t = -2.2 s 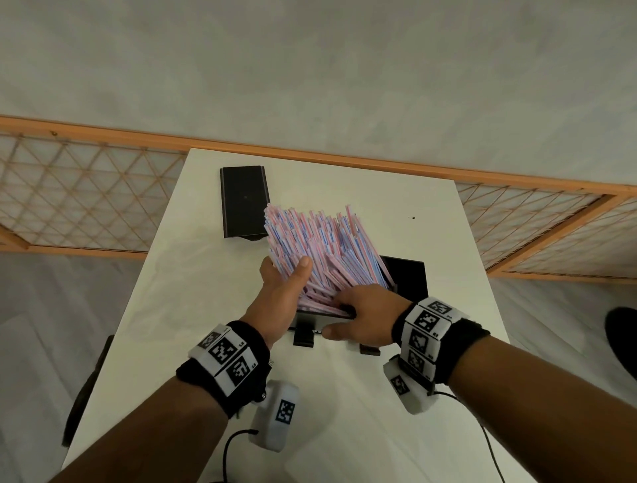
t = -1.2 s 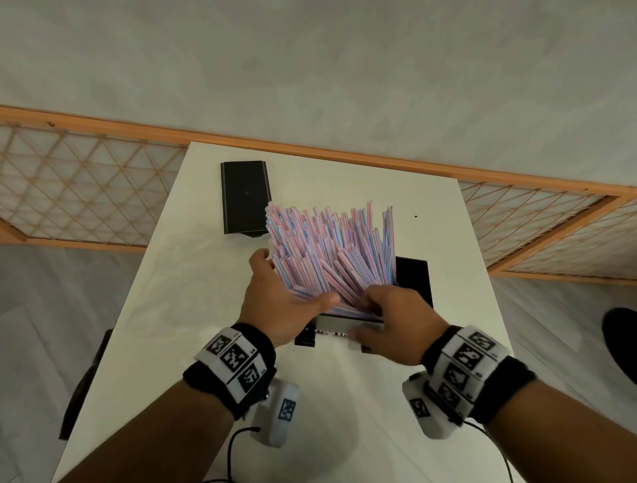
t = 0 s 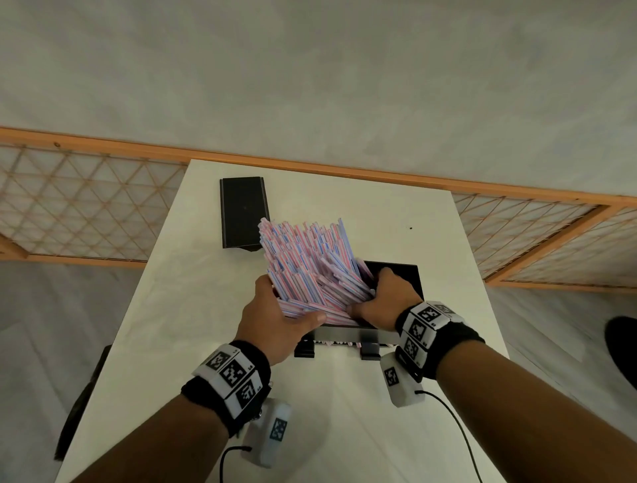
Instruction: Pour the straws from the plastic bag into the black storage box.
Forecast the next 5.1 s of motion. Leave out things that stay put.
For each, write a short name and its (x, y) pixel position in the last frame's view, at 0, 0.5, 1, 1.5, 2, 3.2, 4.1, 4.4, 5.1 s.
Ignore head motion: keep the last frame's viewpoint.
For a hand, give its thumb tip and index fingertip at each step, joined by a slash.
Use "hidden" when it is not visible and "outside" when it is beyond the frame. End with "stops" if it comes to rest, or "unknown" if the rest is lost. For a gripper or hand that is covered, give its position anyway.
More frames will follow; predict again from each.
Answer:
left hand: (321, 316)/(289, 279) (321, 316)/(289, 279) (331, 317)/(296, 274) (315, 321)/(289, 281) (317, 321)/(290, 278) (320, 326)/(295, 296) (290, 301)/(277, 303) (320, 282)/(299, 307) (300, 270)/(289, 296)
right hand: (349, 308)/(371, 286) (358, 295)/(361, 284) (342, 315)/(362, 288) (330, 307)/(358, 303) (326, 310)/(324, 279) (341, 338)/(348, 327) (350, 334)/(375, 325) (333, 341)/(356, 336) (338, 343)/(349, 332)

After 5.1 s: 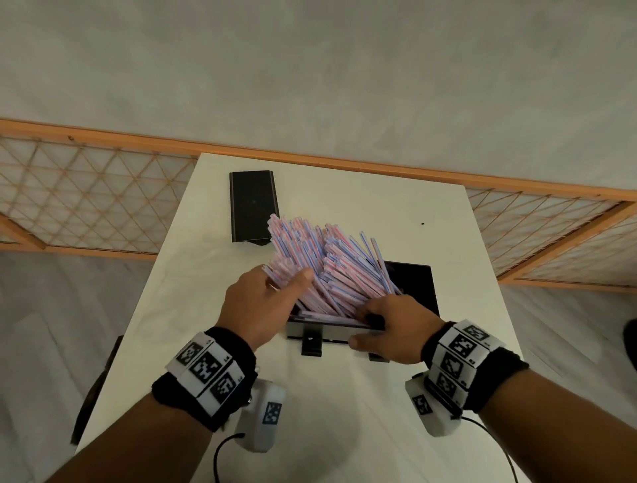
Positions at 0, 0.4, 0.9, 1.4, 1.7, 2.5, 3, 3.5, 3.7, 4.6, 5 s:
bunch of pink and blue striped straws: (326, 270) (329, 265) (327, 270) (330, 269) (332, 268) (326, 271) (325, 268) (324, 273) (324, 271) (320, 280) (318, 281)
left hand: (309, 265)/(298, 292) (329, 277)/(309, 304) (314, 264)/(269, 261) (297, 255)/(265, 254) (302, 253)/(273, 255) (321, 272)/(284, 256) (332, 274)/(296, 254) (335, 305)/(300, 276) (338, 323)/(306, 282) (304, 292)/(279, 300) (292, 285)/(286, 299)
right hand: (347, 340)/(358, 329) (343, 350)/(333, 317) (346, 340)/(364, 333) (333, 345)/(348, 334) (318, 348)/(337, 328) (338, 347)/(361, 332) (320, 335)/(338, 314) (358, 340)/(374, 324) (355, 338)/(363, 329) (373, 306)/(379, 297) (368, 293)/(371, 282)

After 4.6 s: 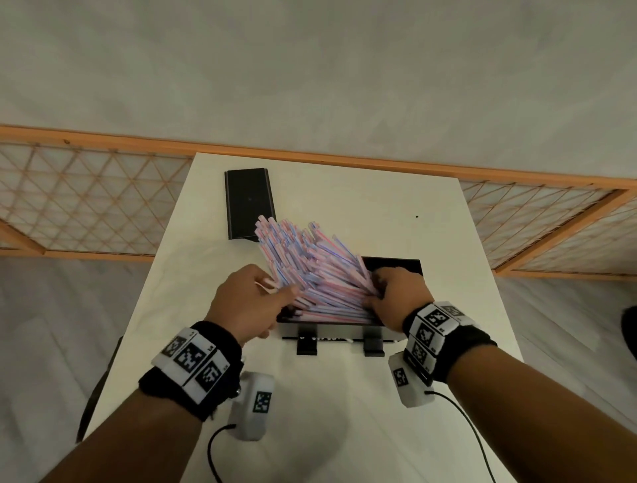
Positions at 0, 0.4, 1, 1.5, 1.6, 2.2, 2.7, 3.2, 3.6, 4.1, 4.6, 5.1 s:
bunch of pink and blue striped straws: (315, 272) (313, 272) (318, 270) (316, 270) (316, 270) (318, 268) (317, 267) (315, 266) (318, 270) (305, 256) (318, 265) (313, 265)
left hand: (299, 283)/(275, 291) (287, 277)/(281, 290) (304, 249)/(276, 256) (303, 248)/(274, 257) (303, 247)/(274, 259) (303, 254)/(276, 263) (303, 257)/(291, 266) (341, 309)/(289, 271) (328, 302)/(280, 268) (359, 303)/(379, 254) (354, 330)/(344, 330) (346, 342)/(345, 338)
right hand: (368, 296)/(374, 287) (362, 284)/(365, 273) (339, 336)/(357, 326) (343, 334)/(351, 327) (342, 335)/(352, 330) (331, 337)/(344, 325) (334, 339)/(336, 320) (350, 340)/(343, 312) (372, 352)/(395, 333) (366, 339)/(374, 344) (384, 300)/(393, 288) (365, 286)/(378, 295)

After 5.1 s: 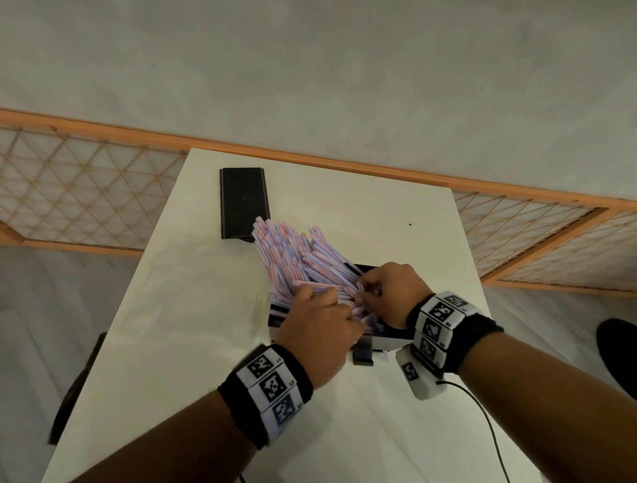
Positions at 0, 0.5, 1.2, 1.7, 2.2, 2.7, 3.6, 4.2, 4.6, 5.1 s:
left hand: (339, 348)/(337, 345) (333, 335)/(314, 331) (321, 302)/(304, 269) (351, 363)/(338, 325) (332, 312)/(333, 321) (342, 317)/(333, 310) (297, 273)/(300, 273) (258, 248)/(276, 254) (279, 248)/(275, 260) (298, 264)/(279, 264)
right hand: (359, 293)/(373, 302) (351, 310)/(362, 313) (328, 287)/(346, 294) (380, 302)/(385, 302) (363, 315)/(361, 291) (363, 248)/(361, 248) (369, 307)/(373, 297) (330, 347)/(337, 328) (327, 347)/(321, 325) (322, 344)/(328, 332)

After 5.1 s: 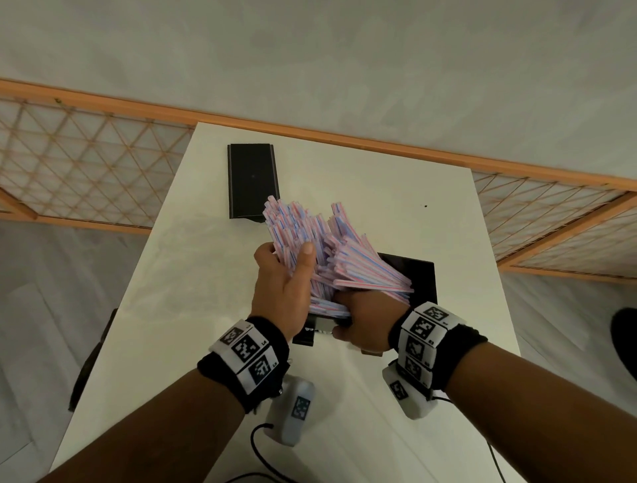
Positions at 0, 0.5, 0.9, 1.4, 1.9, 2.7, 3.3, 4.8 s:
left hand: (309, 246)/(288, 245) (318, 247)/(291, 237) (308, 246)/(296, 233) (315, 243)/(293, 243) (330, 251)/(291, 230) (329, 251)/(284, 232) (337, 273)/(291, 237) (336, 262)/(289, 245)
right hand: (331, 328)/(339, 316) (317, 327)/(340, 315) (342, 335)/(361, 326) (331, 337)/(343, 317) (331, 327)/(334, 298) (318, 331)/(358, 322) (307, 323)/(315, 286) (326, 333)/(327, 281)

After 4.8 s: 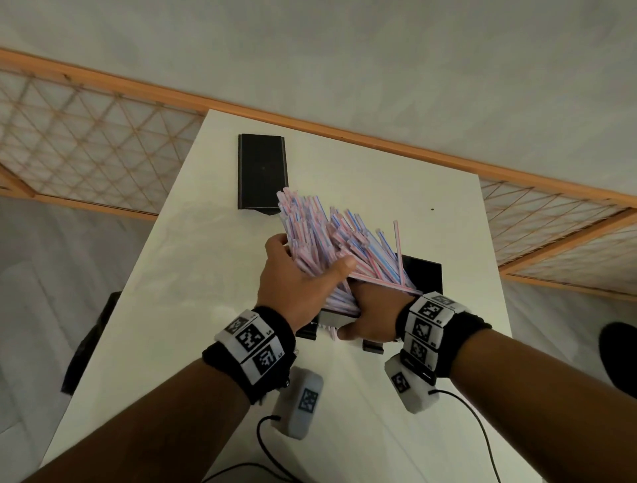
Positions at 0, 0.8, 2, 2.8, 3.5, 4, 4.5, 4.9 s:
left hand: (351, 259)/(303, 239) (349, 250)/(313, 241) (325, 232)/(294, 228) (348, 256)/(302, 228) (327, 236)/(288, 214) (326, 243)/(301, 226) (346, 252)/(303, 228) (348, 252)/(296, 226)
right hand: (334, 329)/(335, 277) (375, 318)/(395, 311) (334, 331)/(358, 319) (320, 319)/(328, 273) (340, 334)/(352, 318) (334, 335)/(351, 321) (348, 345)/(349, 316) (331, 329)/(340, 295)

